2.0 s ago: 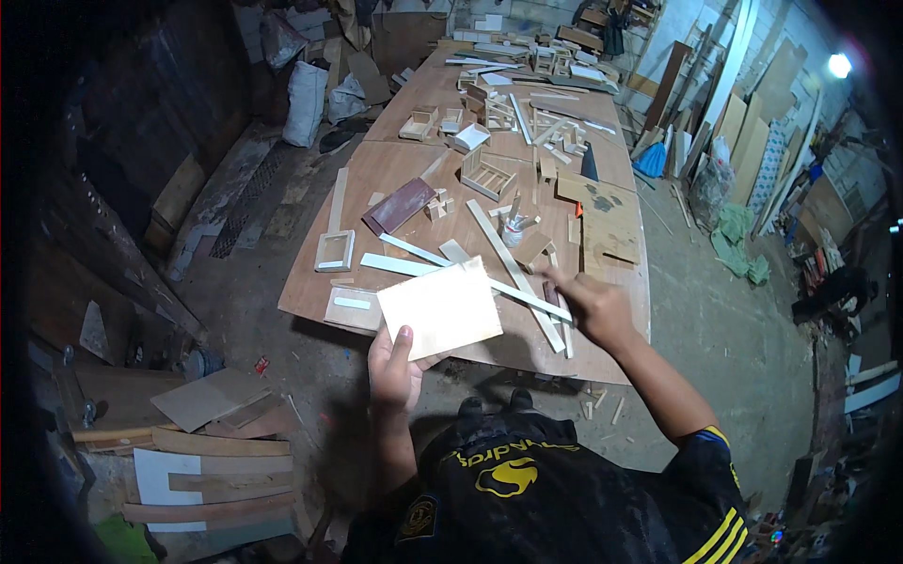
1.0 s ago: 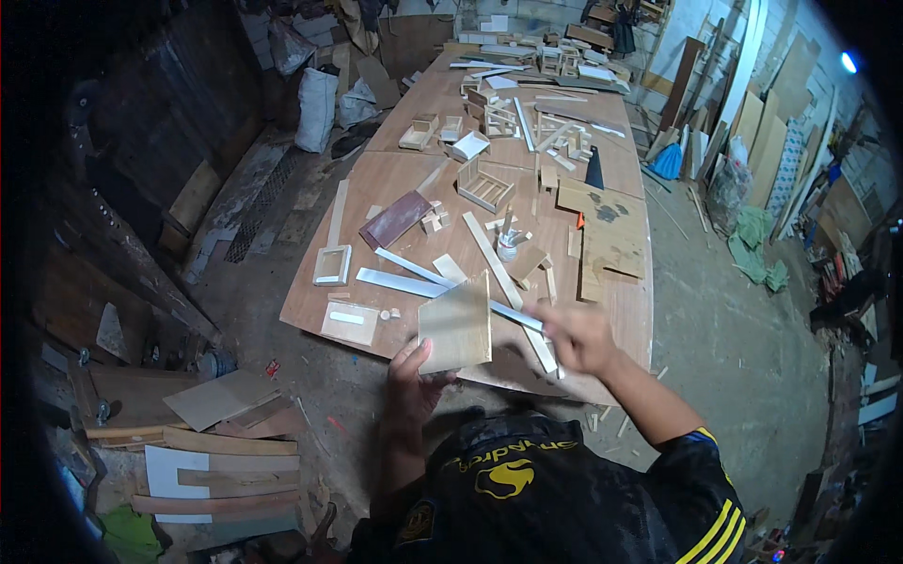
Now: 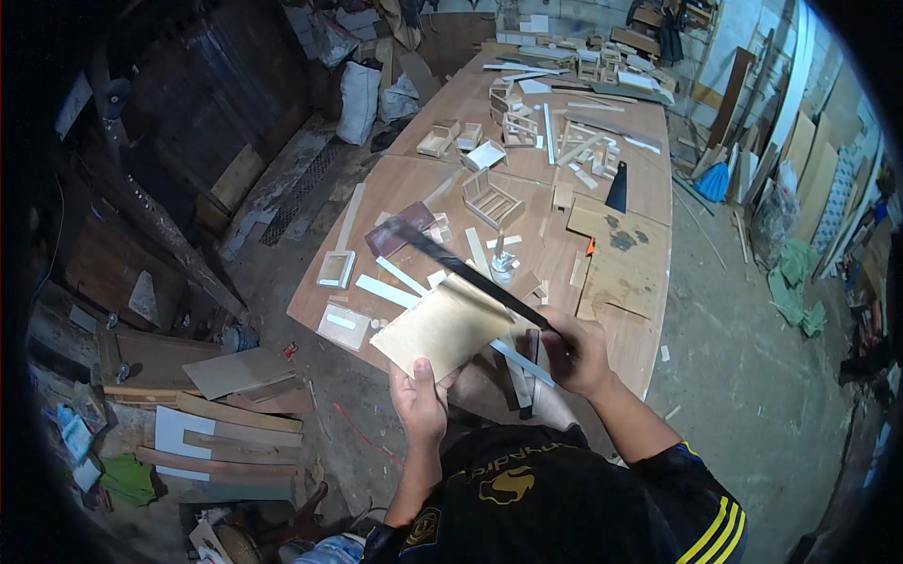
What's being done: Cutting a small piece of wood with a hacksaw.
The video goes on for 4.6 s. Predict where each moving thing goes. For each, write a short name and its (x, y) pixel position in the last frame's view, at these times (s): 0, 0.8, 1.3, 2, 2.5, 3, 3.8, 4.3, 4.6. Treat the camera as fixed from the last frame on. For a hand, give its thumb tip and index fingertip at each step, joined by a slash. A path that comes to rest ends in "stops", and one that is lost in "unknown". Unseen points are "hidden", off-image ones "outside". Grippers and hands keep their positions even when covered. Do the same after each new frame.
small rectangular plywood panel: (442, 327) (468, 345) (485, 364) (509, 238) (513, 191) (502, 204) stops
hacksaw blade with dark handle: (473, 278) (532, 247) (540, 257) (590, 212) (555, 185) (545, 191) (537, 191) stops
left hand: (418, 360)/(411, 334) (437, 368)/(436, 349) (463, 384)/(466, 372) (420, 267)/(414, 243) (406, 280)/(411, 277) (398, 290)/(405, 289) (410, 291)/(417, 290) stops
right hand: (545, 326)/(540, 303) (534, 338)/(539, 315) (536, 349)/(546, 337) (542, 257)/(563, 266) (528, 207)/(543, 210) (521, 218)/(536, 220) (516, 216)/(524, 222) stops

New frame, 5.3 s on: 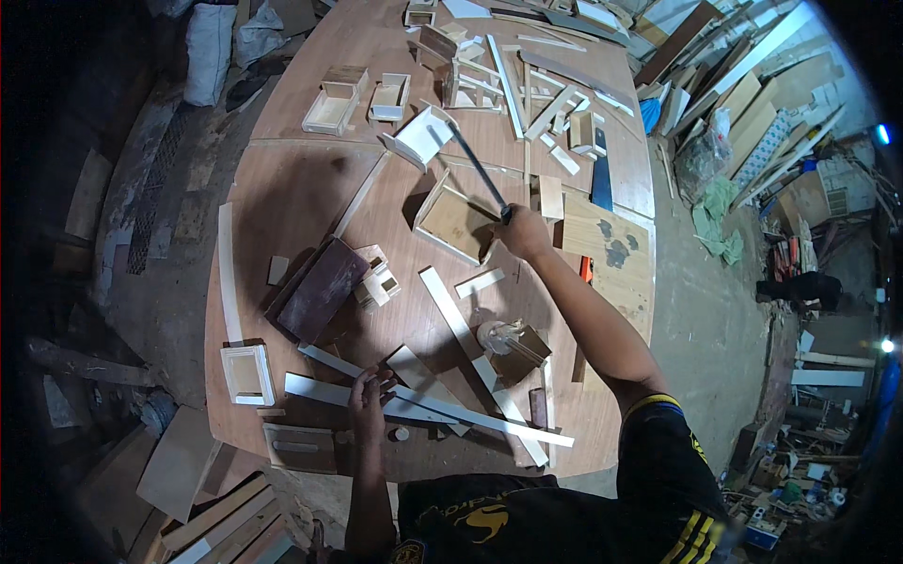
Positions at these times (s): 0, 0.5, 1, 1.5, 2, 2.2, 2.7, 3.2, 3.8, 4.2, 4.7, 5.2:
hacksaw blade with dark handle: (481, 172) (620, 232) (624, 277) (629, 286) (621, 354) (523, 424) (508, 487) (578, 421) (592, 384) stops
left hand: (372, 378)/(375, 367) (396, 358)/(401, 348) (410, 353)/(415, 344) (412, 367)/(416, 363) (442, 424)/(446, 423) (477, 454)/(479, 450) (470, 503)/(471, 497) (446, 489)/(433, 474) (422, 423)/(374, 411) (418, 420)/(389, 403) (434, 431)/(388, 417) (443, 435)/(375, 426)
right hand: (493, 226)/(509, 221) (591, 281)/(596, 295) (597, 323)/(598, 336) (599, 336)/(602, 349) (589, 408)/(590, 413) (543, 466)/(544, 454) (543, 502)/(537, 496) (575, 443)/(579, 433) (578, 418)/(590, 405) (581, 420)/(592, 410) (582, 422)/(594, 412) (587, 418)/(599, 406)

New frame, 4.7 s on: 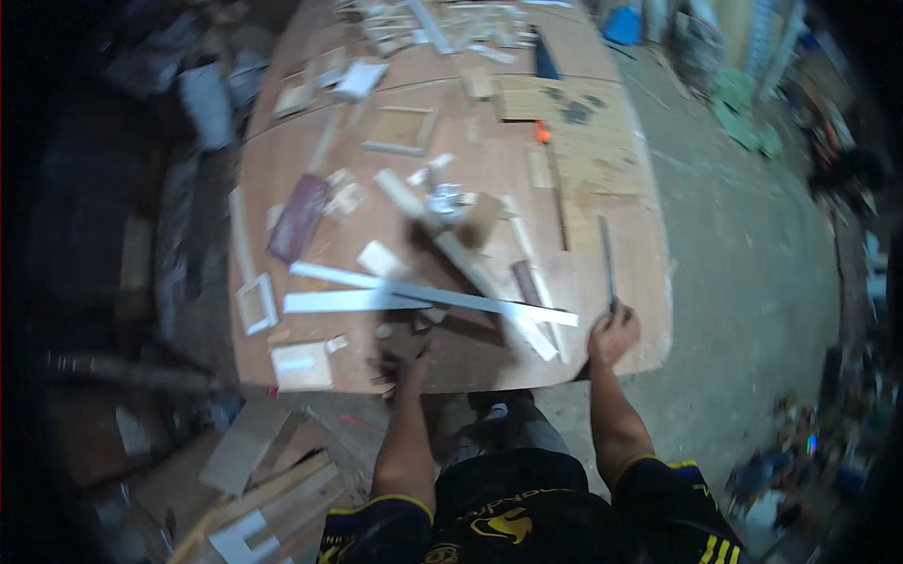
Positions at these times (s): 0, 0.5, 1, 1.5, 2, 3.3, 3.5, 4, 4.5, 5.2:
hacksaw blade with dark handle: (608, 265) (616, 262) (621, 261) (622, 263) (622, 267) (608, 265) (607, 264) (612, 258) (627, 331) (581, 349)
left hand: (439, 344)/(398, 340) (443, 343)/(376, 343) (446, 342)/(381, 342) (450, 343)/(382, 343) (448, 343)/(383, 342) (435, 347)/(378, 341) (432, 343)/(373, 341) (429, 338)/(370, 337) (437, 415)/(443, 418) (561, 421)/(560, 414)
right hand: (610, 316)/(621, 301) (615, 311)/(628, 295) (620, 310)/(632, 296) (622, 312)/(634, 297) (618, 315)/(631, 300) (606, 316)/(619, 299) (606, 316)/(619, 299) (607, 310)/(619, 296) (610, 377)/(611, 374) (572, 418)/(574, 407)

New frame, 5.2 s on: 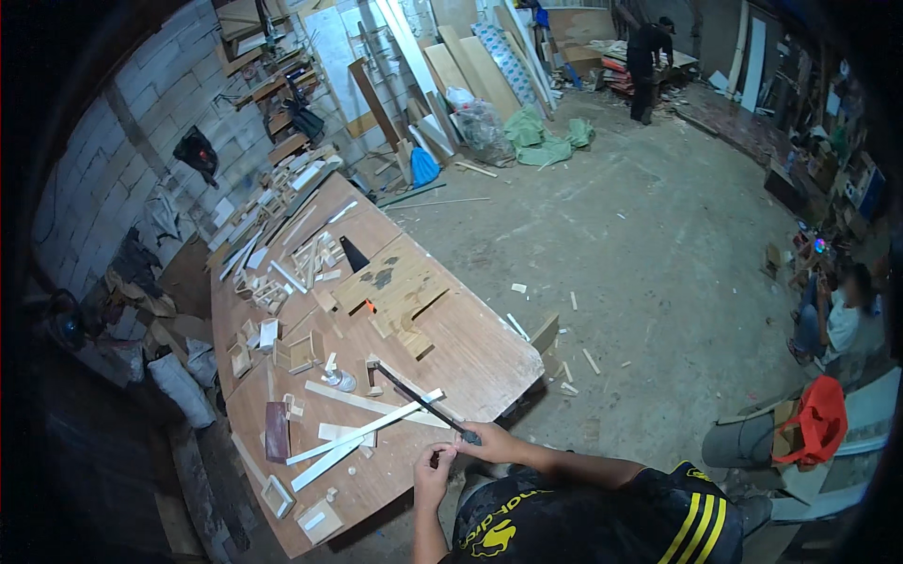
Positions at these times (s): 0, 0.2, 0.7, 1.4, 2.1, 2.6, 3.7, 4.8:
hacksaw blade with dark handle: (423, 402) (424, 395) (363, 397) (408, 372) (474, 371) (481, 358) (469, 388) (475, 387)
left hand: (451, 451)/(452, 448) (450, 445)/(452, 443) (388, 443)/(391, 441) (379, 420)/(384, 423) (419, 408)/(423, 412) (454, 407)/(456, 411) (449, 457)/(451, 456) (460, 455)/(461, 454)
right hand: (457, 445)/(460, 440) (454, 441)/(458, 437) (394, 441)/(399, 438) (422, 414)/(428, 414) (484, 415)/(487, 418) (511, 386)/(509, 383) (501, 395)/(494, 386) (514, 391)/(502, 383)

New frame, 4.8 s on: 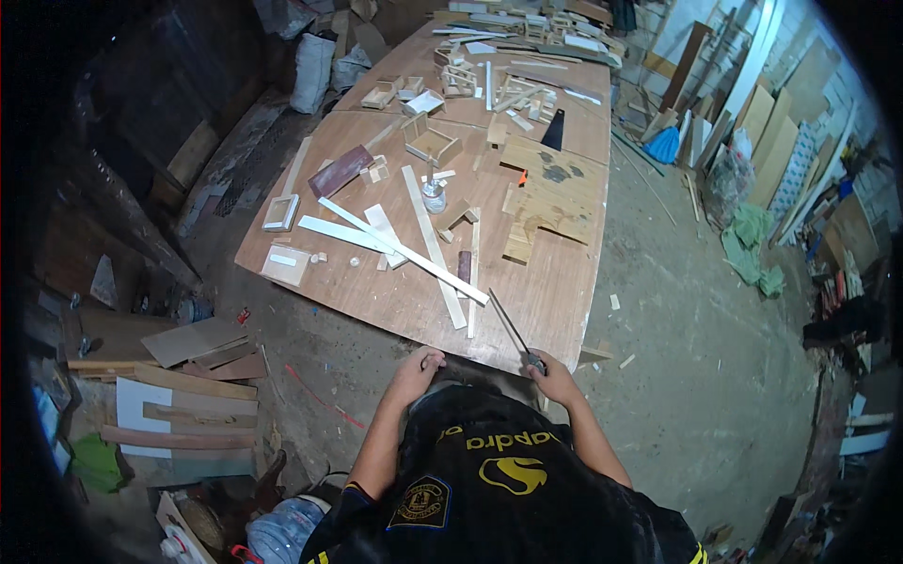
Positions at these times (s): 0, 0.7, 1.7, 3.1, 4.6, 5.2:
hacksaw blade with dark handle: (512, 329) (508, 329) (520, 301) (524, 334) (542, 351) (542, 346)
long narrow white wood strip: (402, 250) (402, 250) (402, 250) (406, 247) (393, 173) (398, 181)
left hand: (438, 357)/(439, 356) (426, 357)/(430, 358) (367, 298)/(368, 297) (388, 250)/(391, 239) (363, 206)/(360, 197) (360, 219)/(359, 210)
right hand: (529, 368)/(530, 352) (521, 364)/(522, 348) (504, 338)/(508, 337) (495, 366)/(501, 364) (507, 379)/(511, 380) (506, 375)/(510, 375)

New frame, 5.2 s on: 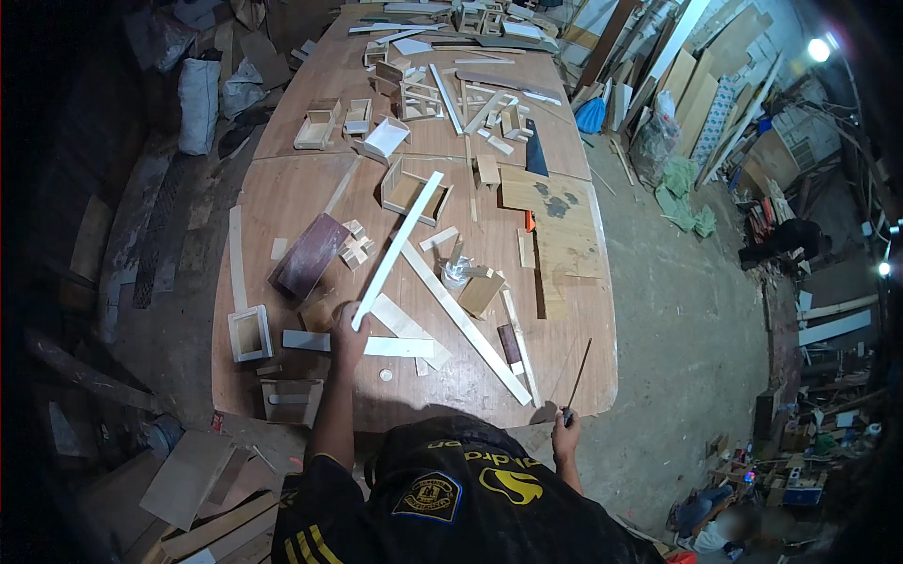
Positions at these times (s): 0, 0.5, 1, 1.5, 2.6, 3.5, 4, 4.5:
hacksaw blade with dark handle: (578, 378) (575, 372) (569, 376) (576, 369) (580, 357) (577, 365) (576, 363) (583, 357)
long narrow white wood strip: (392, 254) (401, 274) (413, 340) (446, 375) (527, 488) (522, 486) (529, 494) (528, 496)
left hand: (363, 316)/(356, 304) (394, 329)/(392, 313) (407, 353)/(413, 359) (436, 377)/(450, 376) (541, 455)/(526, 453) (539, 451)/(523, 448) (550, 453)/(532, 447) (555, 454)/(536, 445)
right hand: (557, 413)/(557, 410) (555, 406)/(556, 403) (550, 412)/(552, 409) (562, 407)/(562, 402) (585, 395)/(582, 389) (584, 400)/(582, 392) (586, 399)/(590, 377) (588, 395)/(589, 375)

